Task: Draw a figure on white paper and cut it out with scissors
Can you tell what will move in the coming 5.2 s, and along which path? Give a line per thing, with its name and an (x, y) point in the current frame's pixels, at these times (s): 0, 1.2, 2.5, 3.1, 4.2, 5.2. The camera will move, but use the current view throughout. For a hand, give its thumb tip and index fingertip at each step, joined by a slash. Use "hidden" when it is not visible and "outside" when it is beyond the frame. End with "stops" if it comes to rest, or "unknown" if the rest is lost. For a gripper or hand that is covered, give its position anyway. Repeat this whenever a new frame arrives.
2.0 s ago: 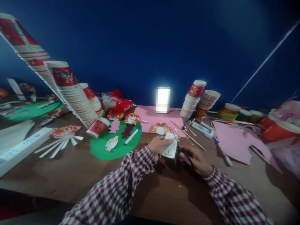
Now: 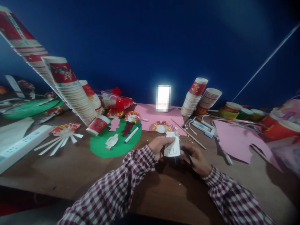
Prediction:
white paper with drawn figure: (172, 145) (175, 149) (176, 137) (163, 129) (165, 130) (166, 131)
black-handled scissors: (181, 149) (194, 136) (196, 137) (186, 141) (178, 147) (179, 148)
left hand: (176, 138)/(177, 140) (179, 148)/(176, 143) (183, 144)/(180, 140) (173, 134)/(168, 133) stops
right hand: (178, 154)/(174, 151) (190, 139)/(187, 135) (187, 140)/(189, 131) (180, 146)/(180, 141) (178, 157)/(173, 150) (179, 158)/(173, 151)

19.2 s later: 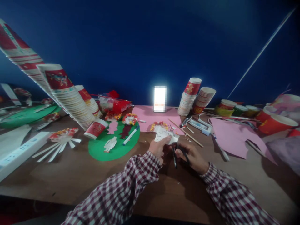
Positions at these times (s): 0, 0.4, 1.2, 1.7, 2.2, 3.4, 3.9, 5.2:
black-handled scissors: (176, 145) (176, 145) (175, 144) (176, 145) (176, 144) (177, 143) (182, 140) (178, 141)
right hand: (176, 151)/(171, 149) (176, 151)/(170, 149) (175, 150)/(170, 150) (175, 150)/(170, 150) (174, 150)/(172, 152) (173, 149)/(171, 149) (179, 144)/(176, 143) (175, 148)/(173, 146)

